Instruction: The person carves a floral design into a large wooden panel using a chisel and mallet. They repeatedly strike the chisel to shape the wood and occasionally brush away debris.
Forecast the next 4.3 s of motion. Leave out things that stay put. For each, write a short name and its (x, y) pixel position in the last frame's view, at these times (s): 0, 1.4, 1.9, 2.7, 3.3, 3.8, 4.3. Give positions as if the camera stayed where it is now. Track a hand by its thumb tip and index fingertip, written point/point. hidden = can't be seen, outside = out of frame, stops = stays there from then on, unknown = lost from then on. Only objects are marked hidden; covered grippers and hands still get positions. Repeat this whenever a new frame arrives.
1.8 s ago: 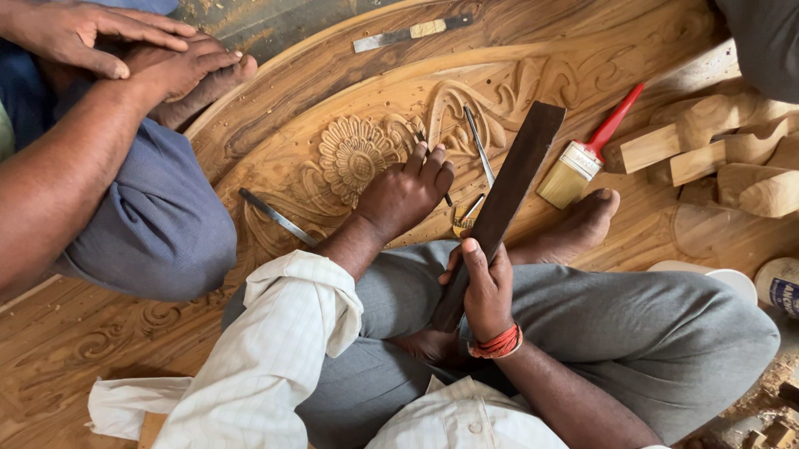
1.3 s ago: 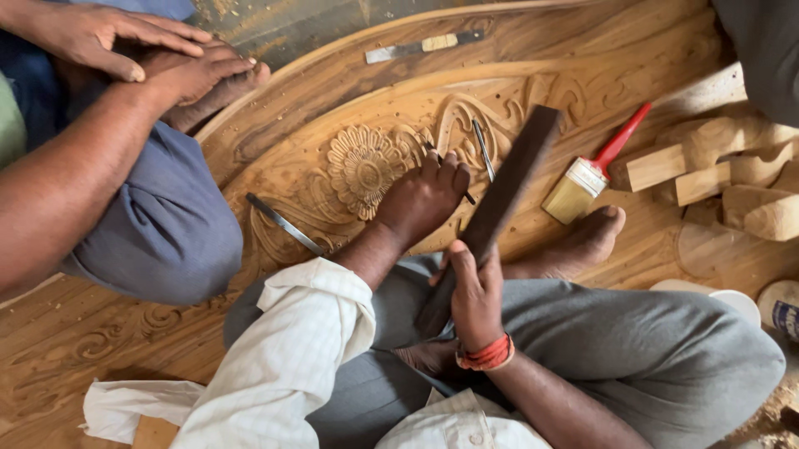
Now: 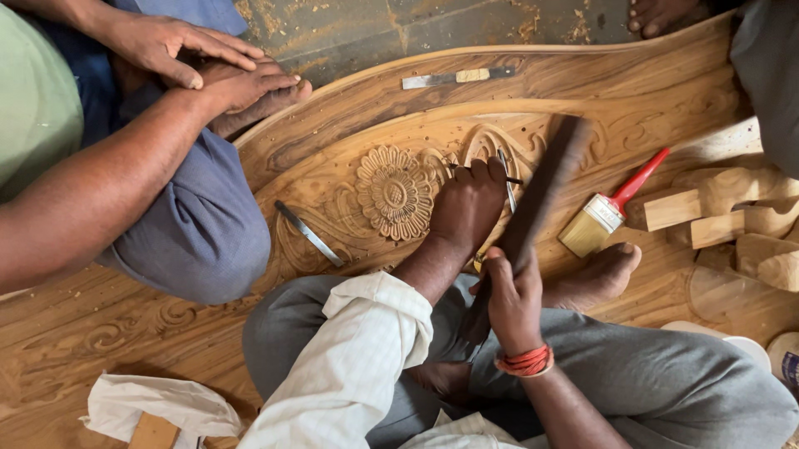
dark wooden mallet stick: (527, 224) (550, 241) (533, 250) (536, 233) (544, 221) (528, 222) (574, 193)
thin dark chisel: (487, 175) (487, 201) (489, 200) (498, 192) (499, 180) (433, 205) (382, 224)
left hand: (481, 175)/(480, 178) (476, 211)/(483, 193) (478, 207)/(484, 188) (485, 191)/(485, 184) (486, 182)/(485, 180) (468, 162)/(469, 158) (382, 197)/(364, 196)
right hand: (497, 251)/(495, 251) (505, 274)/(503, 267) (486, 277)/(487, 272) (490, 258)/(492, 256) (502, 253)/(504, 251) (516, 255)/(516, 253) (532, 230)/(591, 208)

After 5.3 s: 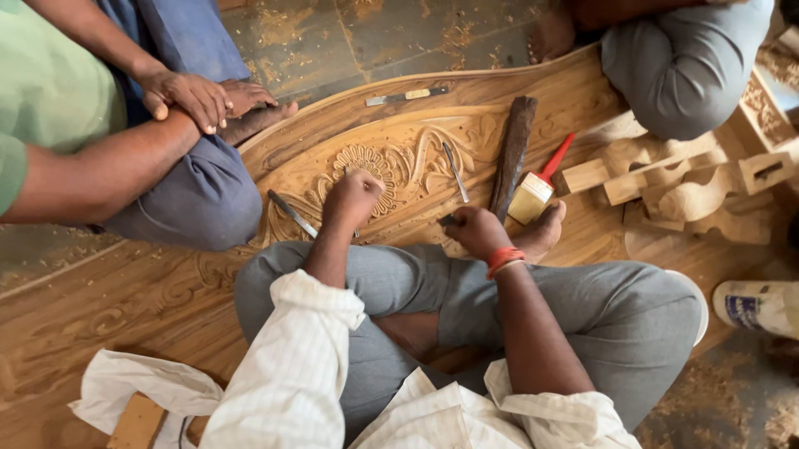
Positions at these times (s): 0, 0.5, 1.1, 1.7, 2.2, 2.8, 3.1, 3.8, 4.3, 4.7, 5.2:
red-handled paintbrush: (539, 183) (539, 183) (539, 183) (539, 183) (539, 183) (539, 183) (539, 183) (539, 183) (539, 183) (560, 178) (541, 161)
thin dark chisel: (353, 222) (349, 183) stops
small dark sandpaper piece: (448, 221) (453, 211) (405, 141) (408, 144) (398, 121) (417, 144) (411, 119) (412, 122) (415, 177) (371, 161) (371, 185)
left hand: (382, 185)/(377, 186) (434, 200)/(415, 176) (371, 133)/(364, 137) (373, 128)/(367, 132) (375, 133)/(370, 135) (376, 128)/(371, 130) (379, 129)/(374, 131) (375, 131)/(375, 136) (410, 187)/(412, 185) (368, 165)/(363, 165) (364, 188)/(360, 184)
right hand: (450, 226)/(454, 224) (459, 209)/(459, 199) (402, 143)/(409, 141) (405, 140)/(408, 138) (400, 128)/(405, 126) (414, 144)/(418, 142) (410, 129)/(420, 128) (412, 124)/(420, 128) (416, 182)/(424, 182) (544, 195)/(571, 182) (521, 177)/(549, 172)

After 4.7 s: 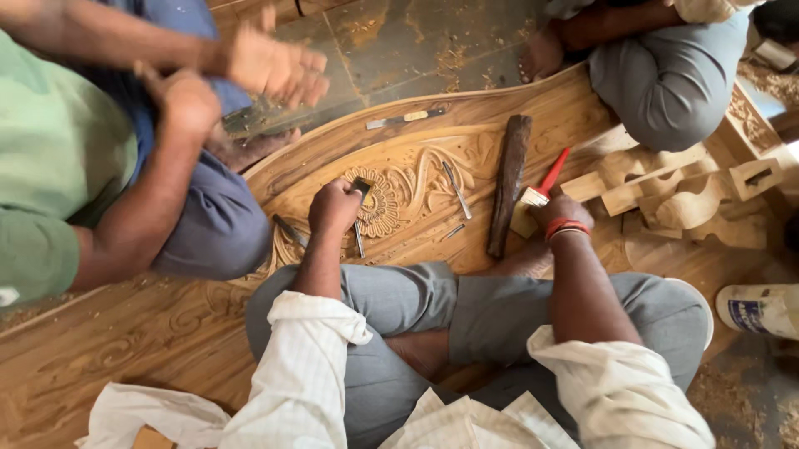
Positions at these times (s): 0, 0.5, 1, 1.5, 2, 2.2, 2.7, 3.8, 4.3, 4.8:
red-handled paintbrush: (541, 192) (521, 180) (503, 158) (373, 213) (394, 196) (397, 202) hidden hidden (425, 138) (401, 121)
small dark sandpaper piece: (361, 187) (361, 210) (326, 167) (321, 158) (323, 156) (326, 158) hidden hidden (319, 188) hidden
left hand: (359, 191)/(353, 191) (355, 213)/(351, 209) (326, 173)/(320, 174) (323, 164)/(318, 165) (323, 163)/(318, 166) (327, 160)/(322, 162) (323, 155)/(321, 158) (341, 177)/(336, 185) (323, 193)/(311, 199) (331, 181)/(323, 188)
right hand: (527, 209)/(551, 195) (504, 193)/(530, 187) (490, 168)/(508, 145) (385, 211)/(375, 197) (401, 200)/(390, 194) (409, 203)/(399, 194) (406, 153)/(410, 146) (385, 152)/(387, 147) (412, 149)/(411, 157) (381, 151)/(385, 145)

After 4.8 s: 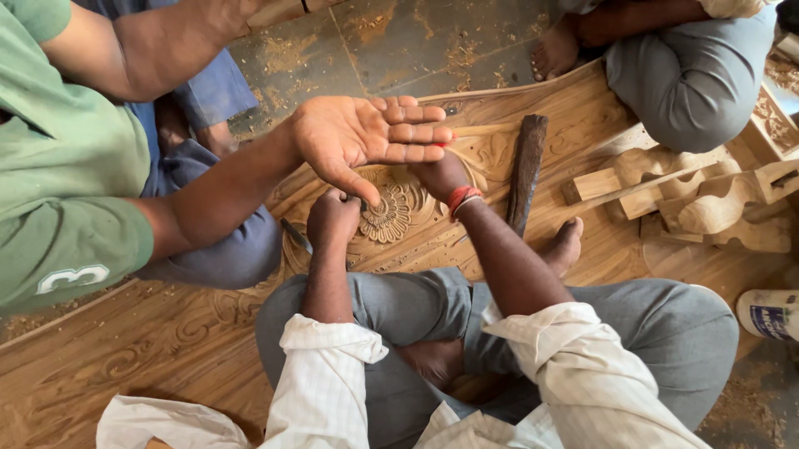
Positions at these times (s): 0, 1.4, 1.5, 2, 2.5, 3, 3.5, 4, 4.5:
dark wooden mallet stick: (526, 177) (526, 177) (526, 177) (526, 177) (516, 178) (525, 183) (549, 170) (538, 156) (502, 155)
red-handled paintbrush: (447, 141) (555, 195) (553, 171) stops
wide flat steel chisel: (296, 236) hidden hidden hidden hidden hidden (370, 152) (411, 132) (420, 138)
left hand: (360, 193)/(350, 200) (348, 228)/(330, 228) (357, 227)/(337, 228) (360, 200)/(429, 145) (337, 213)/(330, 218) (304, 226)/(288, 231) (375, 152)/(371, 150) (417, 145)/(412, 131) (423, 150)/(418, 149)
right hand: (411, 162)/(415, 156) (565, 189)/(568, 193) (562, 186)/(565, 188) (521, 172)/(525, 173) (507, 197)/(553, 166) (508, 213)/(546, 187) (538, 178)/(539, 179) (531, 160)/(532, 161) (491, 163)/(500, 135)

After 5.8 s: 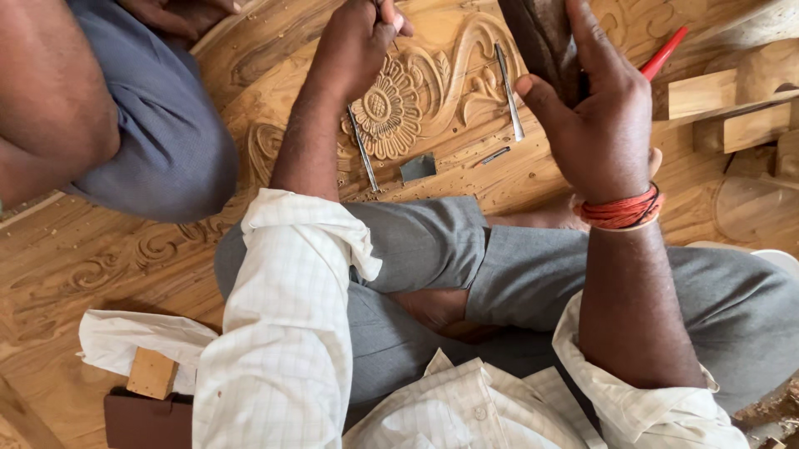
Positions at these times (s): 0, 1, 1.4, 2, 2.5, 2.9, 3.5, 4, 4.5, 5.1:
dark wooden mallet stick: (547, 44) (598, 53) (592, 61) (592, 63) (594, 66) (591, 61) (601, 53) (610, 50) (620, 52) (620, 52)
wide flat steel chisel: (385, 17) (433, 115) (453, 122) (453, 126) (456, 149) stops
slim silver gouge: (508, 91) (508, 91) (508, 91) (508, 91) (508, 91) (508, 91) (508, 91) (508, 91) (498, 70) (385, 70)
left hand: (396, 16)/(389, 21) (445, 115)/(442, 117) (447, 126)/(449, 127) (447, 129)/(448, 131) (428, 119)/(429, 123) (403, 125)/(407, 125) (414, 120)/(415, 121) (449, 133)/(443, 134) (459, 115)/(449, 117) (396, 60)/(397, 63)
right hand: (516, 90)/(572, 1) (564, 98)/(626, 59) (550, 105)/(619, 71) (543, 107)/(611, 76) (539, 103)/(594, 79) (535, 102)/(610, 74) (539, 96)/(616, 71) (542, 92)/(623, 64) (498, 102)/(512, 91) (490, 101)/(501, 92)

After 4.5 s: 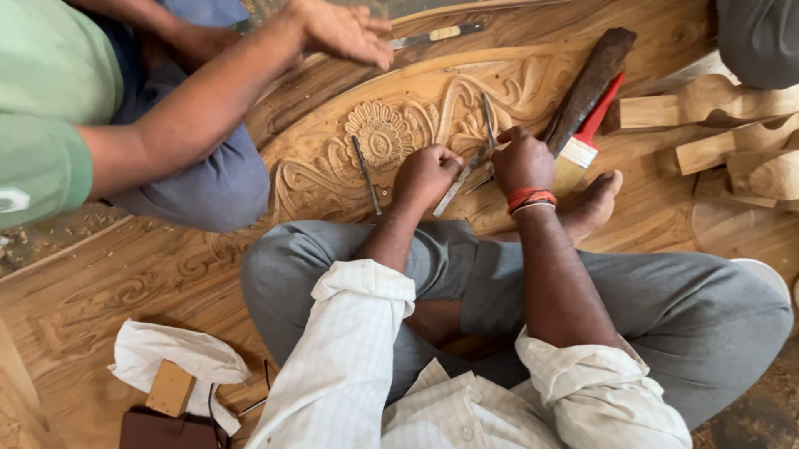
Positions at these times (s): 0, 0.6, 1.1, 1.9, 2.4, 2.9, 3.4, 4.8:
dark wooden mallet stick: (581, 102) (581, 102) (577, 104) (453, 70) (387, 79) (459, 67) (503, 58) (477, 61)
slim silver gouge: (489, 123) (398, 126) (368, 115) (385, 99) (372, 108) (361, 116) (371, 116) (376, 95)
left hand: (459, 158)/(451, 160) (407, 117)/(408, 120) (379, 103)/(369, 105) (401, 103)/(397, 98) (405, 112)/(394, 94) (372, 103)/(361, 104) (388, 106)/(386, 109) (391, 96)/(389, 94)
right hand: (491, 148)/(502, 139) (482, 144)/(490, 137) (536, 143)/(585, 119) (462, 140)/(498, 73) (435, 147)/(426, 87) (476, 134)/(501, 71) (497, 120)/(532, 79) (474, 131)/(507, 82)

